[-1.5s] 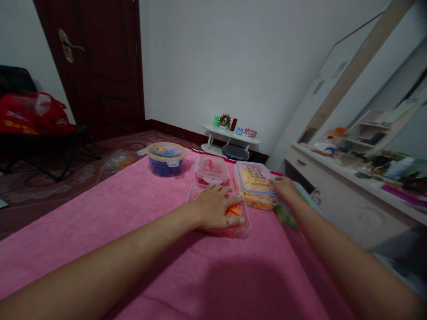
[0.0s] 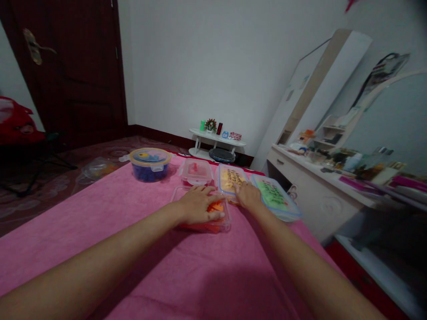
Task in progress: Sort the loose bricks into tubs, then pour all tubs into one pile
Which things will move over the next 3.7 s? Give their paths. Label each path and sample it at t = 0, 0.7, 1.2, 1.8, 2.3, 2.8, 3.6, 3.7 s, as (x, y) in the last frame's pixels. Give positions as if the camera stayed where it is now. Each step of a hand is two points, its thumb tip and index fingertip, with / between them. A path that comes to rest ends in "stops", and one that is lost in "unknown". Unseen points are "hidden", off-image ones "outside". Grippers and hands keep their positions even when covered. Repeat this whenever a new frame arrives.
clear rectangular tub with white labels: (202, 214) (202, 214) (200, 211) (201, 217) (207, 201) (222, 184) (251, 153) (254, 152)
clear rectangular lid: (202, 206) (197, 206) (276, 242) (264, 271) stops
bunch of orange bricks: (207, 215) (207, 215) (197, 210) (201, 216) (201, 232) (208, 243) stops
left hand: (224, 215)/(227, 198) (175, 183)/(175, 187) (177, 184)/(184, 196) (191, 203)/(196, 192) (169, 178)/(195, 181) (180, 184)/(199, 189) (213, 222)/(208, 202) (217, 225)/(213, 199)
right hand: (236, 184)/(244, 185) (220, 201)/(227, 187) (270, 197)/(264, 194) (222, 213)/(222, 193) (221, 217)/(226, 188) (233, 206)/(246, 173) (266, 181)/(287, 161) (273, 179)/(291, 160)

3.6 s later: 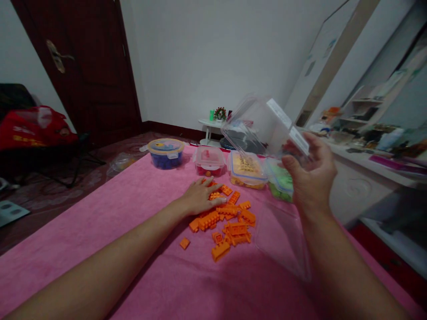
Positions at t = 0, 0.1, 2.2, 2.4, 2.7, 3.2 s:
clear rectangular tub with white labels: (264, 131) (267, 130) hidden hidden hidden (320, 240)
clear rectangular lid: (282, 240) (282, 240) (262, 213) (178, 193) (134, 203) (127, 207)
bunch of orange bricks: (225, 220) (225, 220) (225, 220) (225, 220) (225, 220) (207, 211)
left hand: (227, 200)/(222, 184) (231, 203)/(226, 181) (242, 221)/(243, 222) (149, 207)/(161, 204) (99, 223)/(113, 220) (123, 199)/(128, 203)

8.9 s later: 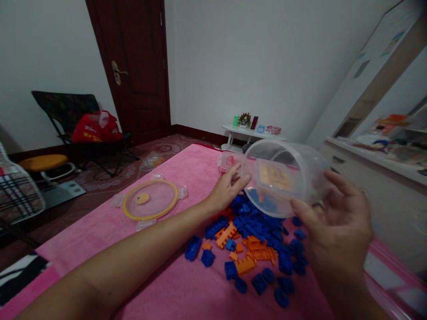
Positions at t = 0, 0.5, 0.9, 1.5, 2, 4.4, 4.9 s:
round clear tub: (282, 180) (204, 147) (203, 160) stops
square clear tub: (229, 166) (229, 166) (229, 166) (229, 166) (229, 166) (234, 164) (306, 175)
square red-rimmed lid: (230, 159) (230, 159) (230, 159) (242, 161) (235, 136) (155, 196) (155, 196)
bunch of red bricks: hidden (238, 174) (238, 174) (238, 174) (238, 174) (233, 162) (305, 177)
left hand: (248, 177)/(246, 163) (202, 154)/(197, 148) (198, 152)/(191, 147) (233, 168)/(235, 165) (217, 134)/(222, 129) (230, 166)/(229, 170) (277, 185)/(281, 194)

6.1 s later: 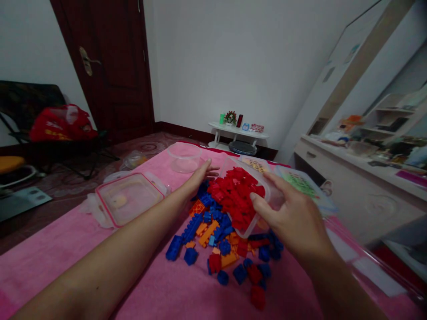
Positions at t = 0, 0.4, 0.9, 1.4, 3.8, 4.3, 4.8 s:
blue-rimmed lid with black writing: (258, 166) (258, 166) (258, 166) (258, 166) (256, 158) (261, 132) (156, 165)
square clear tub: (242, 196) (234, 198) (264, 189) (275, 159) (223, 168) stops
bunch of red bricks: (237, 196) (224, 202) (232, 223) stops
left hand: (210, 159)/(220, 169) (209, 160)/(217, 173) (226, 175)/(222, 189) (245, 167)/(245, 154) (239, 171)/(241, 159) (241, 157)/(234, 149) (130, 156)/(131, 159)
right hand: (252, 192)/(261, 172) (246, 206)/(251, 174) (275, 211)/(269, 172) (281, 188)/(304, 152) (273, 162)/(269, 164) (278, 151)/(274, 152) (220, 181)/(217, 172)

